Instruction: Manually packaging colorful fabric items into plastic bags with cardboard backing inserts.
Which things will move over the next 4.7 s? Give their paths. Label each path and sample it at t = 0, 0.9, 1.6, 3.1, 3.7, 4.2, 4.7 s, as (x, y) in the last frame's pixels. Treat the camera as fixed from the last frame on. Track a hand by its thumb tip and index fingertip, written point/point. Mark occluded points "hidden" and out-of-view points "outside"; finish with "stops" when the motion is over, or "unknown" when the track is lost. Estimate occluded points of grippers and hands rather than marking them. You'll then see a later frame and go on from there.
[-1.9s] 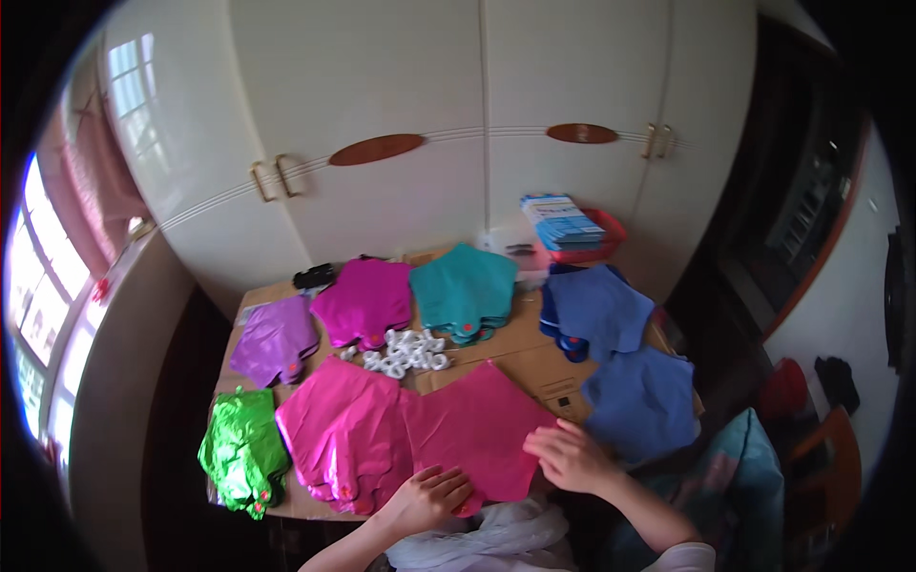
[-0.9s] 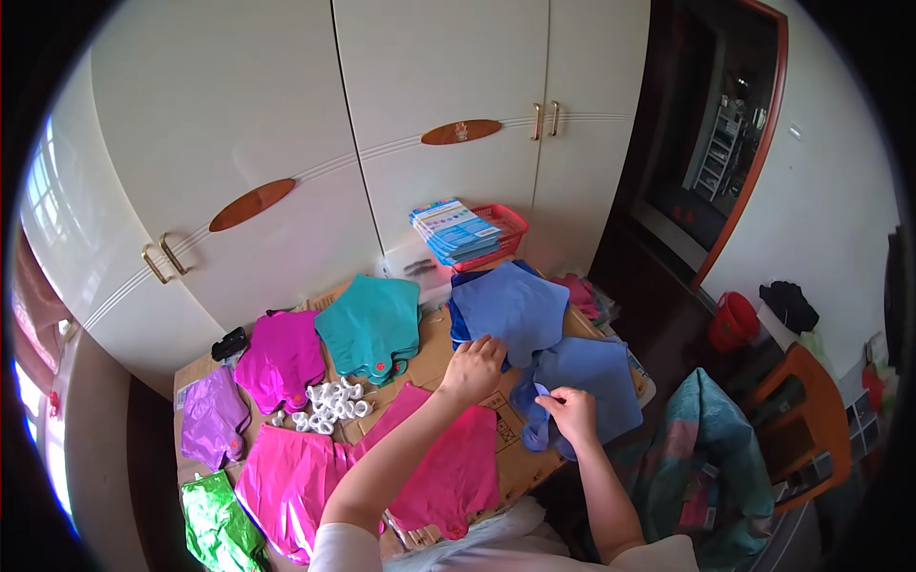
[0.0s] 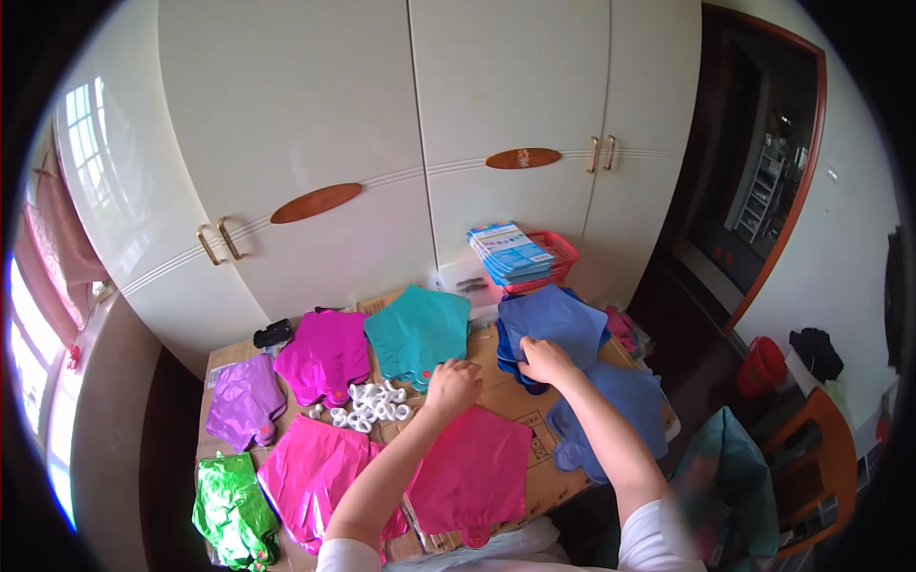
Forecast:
light blue star foil balloon: (555, 323) (548, 325) (558, 325) (438, 329) (422, 325) (414, 300) (394, 201)
teal star foil balloon: (418, 333) (418, 333) (418, 333) (418, 333) (381, 343) (414, 316) hidden
left hand: (478, 379)/(476, 372) (496, 443)/(485, 400) (499, 446)/(489, 402) (378, 396)/(370, 382) (394, 381)/(382, 362) (413, 379)/(398, 366) (405, 379)/(388, 364)
right hand: (522, 359)/(527, 347) (509, 357)/(514, 358) (518, 340)/(522, 347) (398, 366)/(400, 365) (400, 360)/(404, 358) (429, 303)/(429, 306) (360, 238)/(355, 236)

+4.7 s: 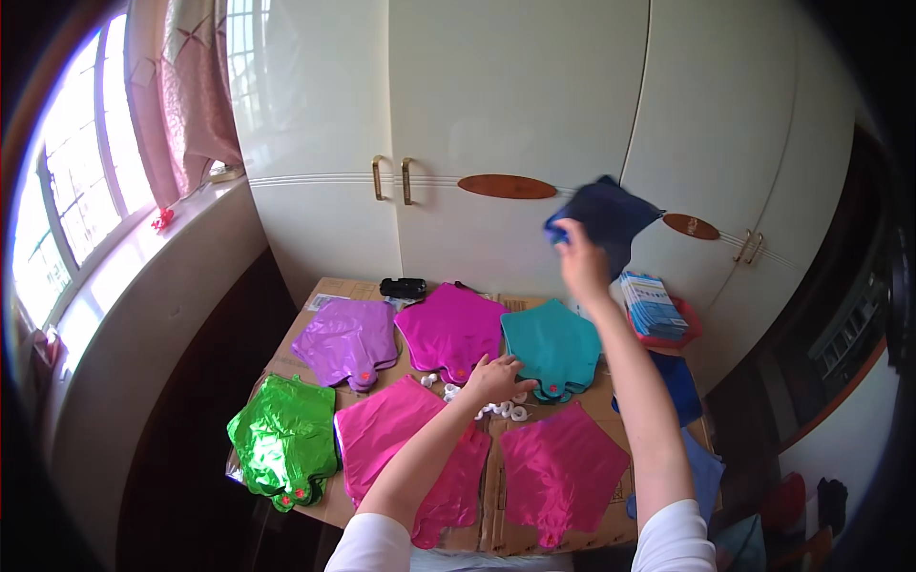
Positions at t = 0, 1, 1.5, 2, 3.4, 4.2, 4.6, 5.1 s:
light blue star foil balloon: (604, 222) (463, 324) (493, 308) (449, 246) hidden (291, 418) (296, 425) (305, 415)
magenta star foil balloon: (451, 329) (419, 332) (451, 318) hidden hidden hidden hidden hidden
lilac star foil balloon: (346, 340) (346, 340) (346, 340) (346, 340) (364, 241) hidden hidden (264, 431)
green star foil balloon: (283, 435) (283, 435) (283, 435) (283, 435) (283, 435) (283, 435) (283, 435) (273, 455)
left hand: (532, 383)/(518, 363) (425, 373)/(422, 352) (432, 365)/(432, 358) (418, 362)/(417, 348) (352, 392)/(347, 373) (257, 463)/(253, 457) (256, 464)/(249, 456) (275, 476)/(268, 458)
right hand: (561, 240)/(558, 236) (437, 356)/(446, 351) (476, 314)/(476, 317) (437, 251)/(429, 243) (370, 247)/(382, 249) (278, 482)/(282, 479) (274, 473)/(281, 471) (276, 444)/(279, 442)

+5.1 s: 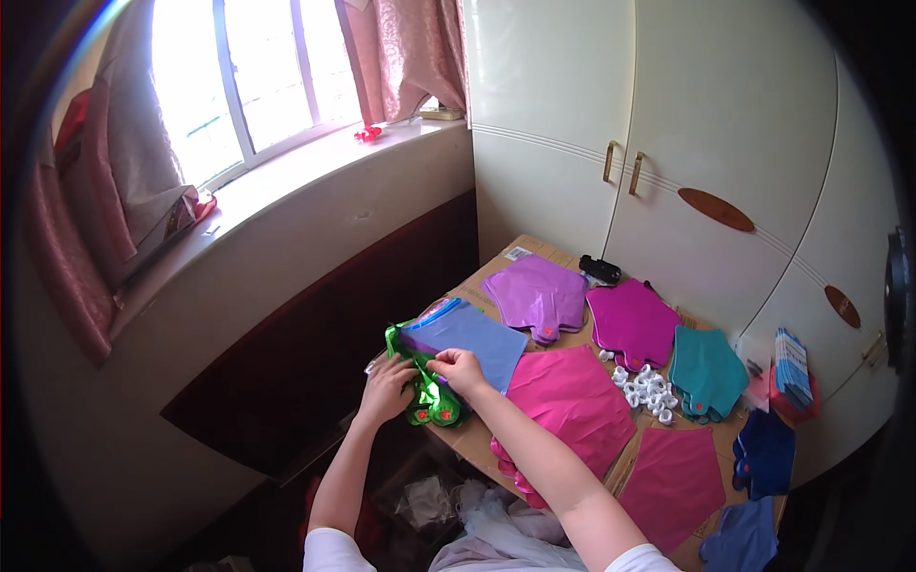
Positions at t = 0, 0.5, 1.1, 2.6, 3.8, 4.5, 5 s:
pink star foil balloon: (673, 489) (673, 489) (673, 489) (632, 494) (678, 452) (655, 461) (658, 461)
light blue star foil balloon: (469, 346) (559, 415) (674, 496) (652, 538) (633, 512) (637, 524) (638, 523)
lilac star foil balloon: (418, 346) (717, 178) hidden hidden hidden hidden hidden
green star foil balloon: (415, 372) (675, 273) hidden hidden hidden hidden hidden
left hand: (410, 390)/(412, 371) (406, 384)/(408, 373) (583, 476)/(596, 463) (583, 565)/(582, 569) (593, 553)/(602, 567) stops
right hand: (427, 362)/(431, 361) (731, 283)/(735, 282) (614, 531)/(617, 523) (705, 448)/(692, 443) (681, 434)/(678, 451) (685, 458)/(685, 467) (686, 452)/(691, 464)

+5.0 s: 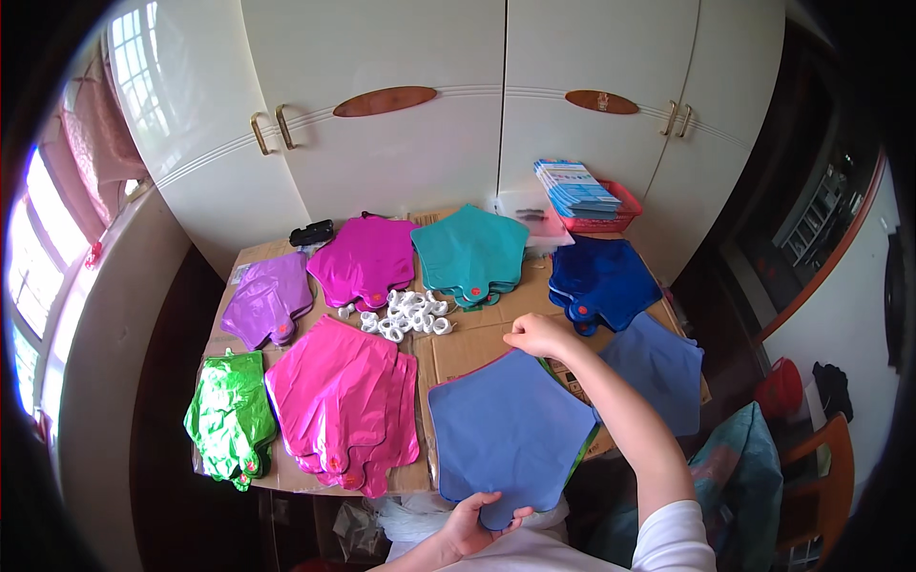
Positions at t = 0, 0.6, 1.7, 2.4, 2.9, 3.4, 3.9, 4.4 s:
pink star foil balloon: (465, 375) (426, 415) hidden hidden hidden hidden hidden hidden
light blue star foil balloon: (510, 433) (506, 433) (500, 428) (500, 423) (496, 417) (496, 410) stops
left hand: (497, 492)/(516, 492) (503, 496)/(514, 497) (495, 482)/(519, 490) (498, 487)/(517, 490) (500, 481)/(509, 487) (501, 481)/(512, 487) (503, 481)/(513, 485) (475, 488)/(493, 487)
right hand: (505, 338)/(522, 343) (496, 345)/(515, 356) (491, 336)/(502, 345) (495, 341)/(501, 337) (488, 332)/(502, 334) (501, 343)/(506, 338) (481, 407)/(484, 380) (482, 412)/(481, 381)

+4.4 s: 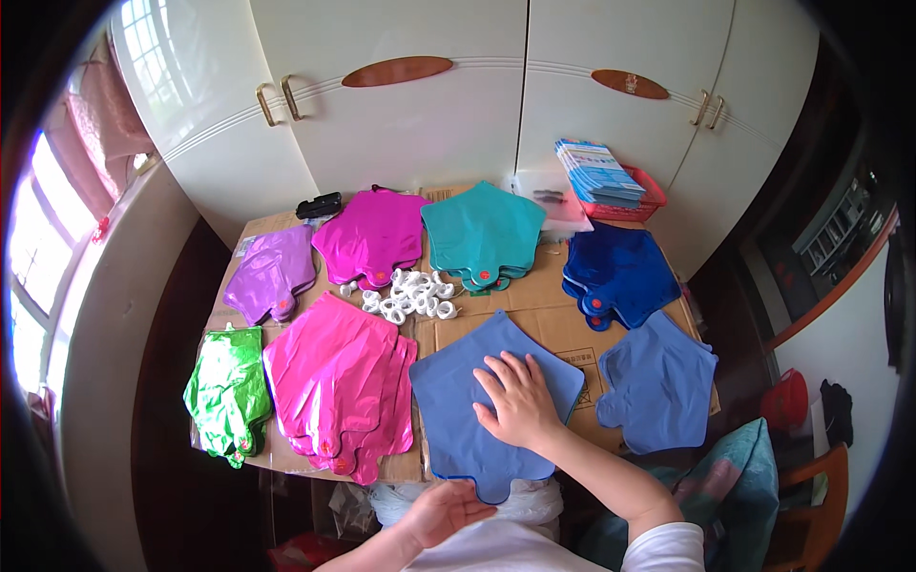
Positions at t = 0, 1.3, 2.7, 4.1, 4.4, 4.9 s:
pink star foil balloon: hidden (465, 398) (481, 412) stops
light blue star foil balloon: (495, 400) (516, 394) (521, 401) (523, 397) (526, 405) (529, 403)
left hand: (466, 483)/(485, 483) (470, 441)/(463, 434) (480, 443)/(480, 385) (482, 472)/(498, 389) (483, 473)/(505, 394) unknown
right hand: (480, 404)/(482, 372) (473, 415)/(470, 376) (499, 391)/(505, 389) (493, 448)/(499, 408) (528, 360)/(542, 339) (525, 366)/(535, 333)

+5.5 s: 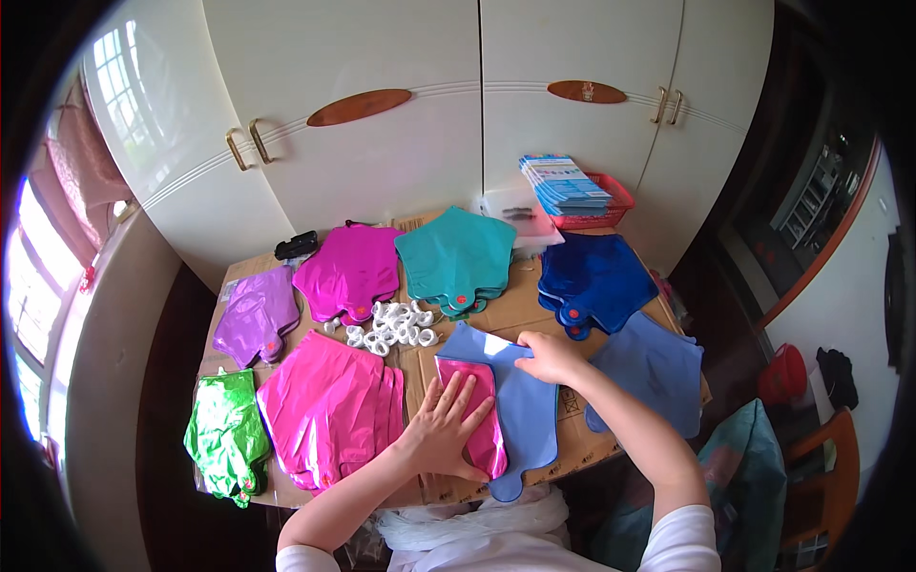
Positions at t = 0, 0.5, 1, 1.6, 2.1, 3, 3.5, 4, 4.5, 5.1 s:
light blue star foil balloon: (518, 408) (503, 403) (465, 344) stops
left hand: (488, 476)/(490, 398) (490, 475)/(492, 397) (478, 403)/(468, 391) (462, 390)/(452, 384) (463, 393)/(453, 386) (488, 390)/(492, 353) (489, 391)/(488, 350) (491, 393)/(487, 351) (490, 391)/(485, 344) (450, 387)/(424, 351)
right hand: (519, 365)/(522, 345) (514, 426)/(525, 386) (502, 430)/(501, 400) (500, 443)/(497, 417) (498, 445)/(494, 418) (498, 449)/(493, 422) (535, 462)/(528, 453) (526, 443)/(519, 424) (514, 455)/(517, 443) (492, 439)/(495, 424)

